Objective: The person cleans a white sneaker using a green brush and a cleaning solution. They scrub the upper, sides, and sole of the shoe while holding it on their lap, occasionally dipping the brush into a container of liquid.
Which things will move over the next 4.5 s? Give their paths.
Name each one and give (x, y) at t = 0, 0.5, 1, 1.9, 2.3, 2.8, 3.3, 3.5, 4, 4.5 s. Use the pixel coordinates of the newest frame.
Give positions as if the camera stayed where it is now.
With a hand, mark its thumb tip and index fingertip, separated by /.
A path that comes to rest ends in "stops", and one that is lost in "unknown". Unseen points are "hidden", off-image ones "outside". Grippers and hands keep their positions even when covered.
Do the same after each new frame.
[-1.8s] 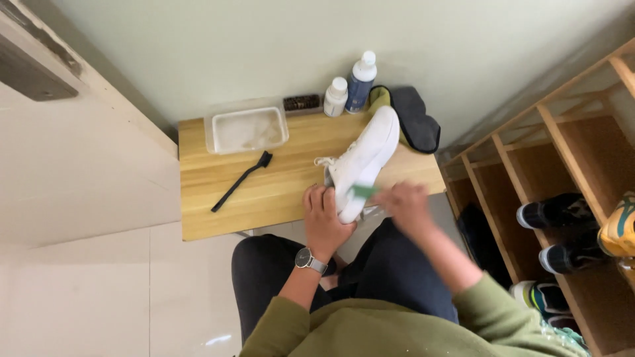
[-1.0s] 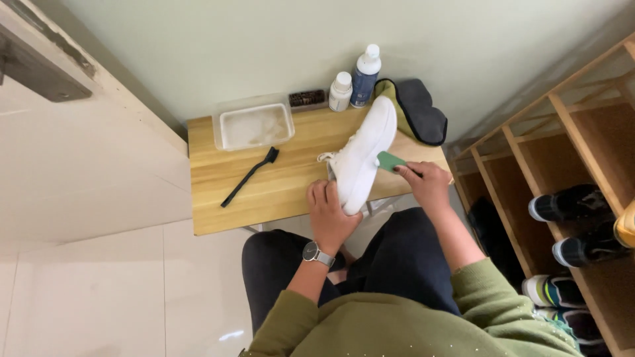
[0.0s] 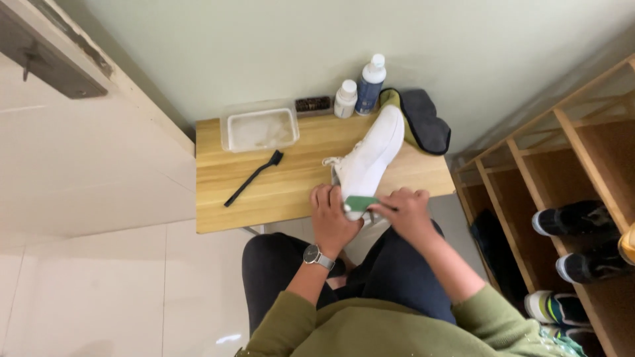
green brush: (367, 204) (377, 196) (397, 178) (372, 203) (392, 178) (377, 201) (375, 208) (393, 180) (401, 176) (377, 197)
right hand: (370, 208)/(379, 203) (382, 201)/(392, 200) (394, 184)/(401, 176) (372, 206)/(387, 206) (392, 182)/(402, 182) (379, 205)/(389, 205) (376, 210)/(383, 209) (399, 184)/(401, 184) (401, 181)/(406, 179) (382, 201)/(395, 202)

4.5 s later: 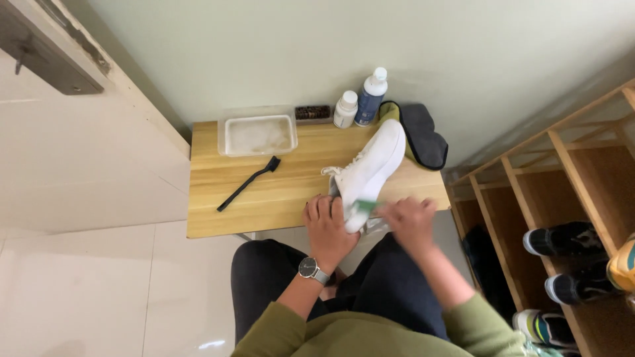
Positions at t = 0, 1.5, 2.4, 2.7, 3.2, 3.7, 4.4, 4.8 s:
white sneaker: (369, 174) (383, 177) (393, 186) stops
green brush: (372, 208) (416, 177) (428, 183) (441, 181) (419, 193) (407, 185) (427, 161) (401, 180)
left hand: (350, 222)/(340, 200) (357, 221)/(368, 209) (376, 223)/(378, 224) stops
right hand: (377, 213)/(390, 213) (416, 186)/(422, 186) (433, 189)/(431, 197) (437, 188)/(441, 195) (420, 203)/(427, 211) (404, 194)/(416, 201) (429, 168)/(437, 176) (400, 190)/(410, 193)

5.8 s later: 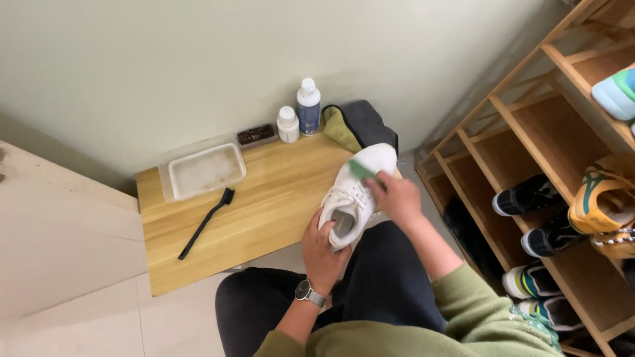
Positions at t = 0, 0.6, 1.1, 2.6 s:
white sneaker: (356, 193) (361, 197) (350, 198) (332, 191)
green brush: (364, 174) (367, 200) (385, 198) (361, 202)
left hand: (347, 240)/(333, 223) (346, 240)/(336, 227) (342, 242)/(319, 214) (332, 240)/(288, 218)
right hand: (367, 182)/(374, 184) (368, 209)/(376, 216) (388, 203)/(394, 222) (361, 210)/(377, 216)

